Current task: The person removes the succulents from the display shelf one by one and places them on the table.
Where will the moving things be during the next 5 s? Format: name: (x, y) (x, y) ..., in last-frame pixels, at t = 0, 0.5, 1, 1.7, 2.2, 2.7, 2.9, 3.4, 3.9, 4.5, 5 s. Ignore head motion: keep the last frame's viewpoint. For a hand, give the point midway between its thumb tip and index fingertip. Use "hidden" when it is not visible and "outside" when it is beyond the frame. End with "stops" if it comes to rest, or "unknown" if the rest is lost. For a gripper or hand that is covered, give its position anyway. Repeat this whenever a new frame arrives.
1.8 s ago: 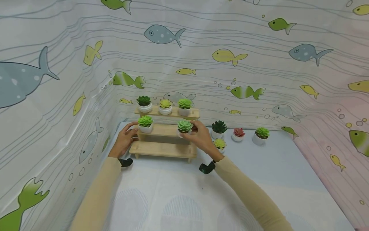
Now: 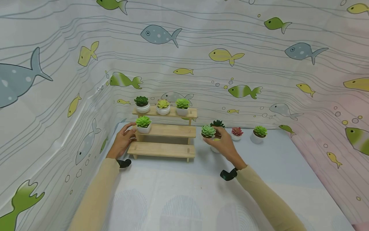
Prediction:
pale green succulent in white pot: (209, 133) (217, 136) (223, 138) (234, 141) (241, 145) (242, 148) stops
right hand: (204, 133) (213, 136) (221, 137) (232, 140) (238, 144) (240, 147) (241, 148) (241, 148) (242, 148) (242, 146) (243, 137)

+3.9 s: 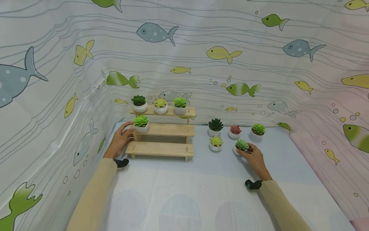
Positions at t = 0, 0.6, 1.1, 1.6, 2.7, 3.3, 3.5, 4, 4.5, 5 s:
right hand: (240, 146) (240, 144) (241, 136) (232, 131) (200, 126) (181, 126) (174, 125) (158, 125) (148, 125) (143, 125)

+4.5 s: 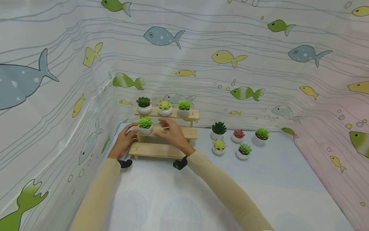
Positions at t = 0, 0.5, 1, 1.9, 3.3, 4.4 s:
bright green succulent in white pot: (145, 124) (145, 124) (145, 124) (145, 125) (153, 125) (166, 127)
right hand: (152, 126) (147, 126) (145, 126) (144, 125) (152, 125) (166, 127)

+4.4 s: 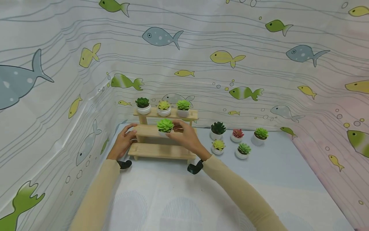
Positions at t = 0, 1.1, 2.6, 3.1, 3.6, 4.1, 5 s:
bright green succulent in white pot: (165, 128) (183, 131) (218, 138) (229, 141) (244, 144) (257, 147) (269, 153)
right hand: (165, 128) (183, 131) (218, 138) (230, 142) (245, 145) (257, 148) (271, 154)

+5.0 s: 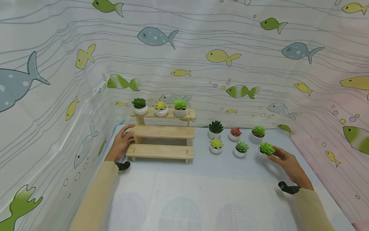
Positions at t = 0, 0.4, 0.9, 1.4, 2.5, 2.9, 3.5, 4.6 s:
right hand: (268, 152) (269, 152) (267, 153) (268, 153) (274, 135) (258, 130) (236, 125) (208, 116)

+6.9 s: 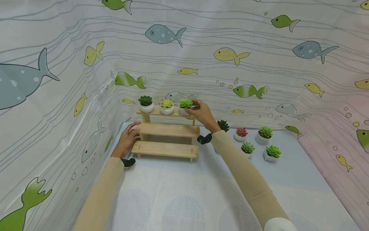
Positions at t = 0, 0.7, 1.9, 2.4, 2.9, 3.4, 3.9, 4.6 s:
lime green succulent in white pot: (186, 107) (186, 107) (197, 110) (204, 114) (211, 121) (218, 128) (223, 138) (226, 150)
right hand: (184, 105) (185, 105) (194, 110) (202, 114) (209, 120) (217, 129) (222, 138) (226, 150)

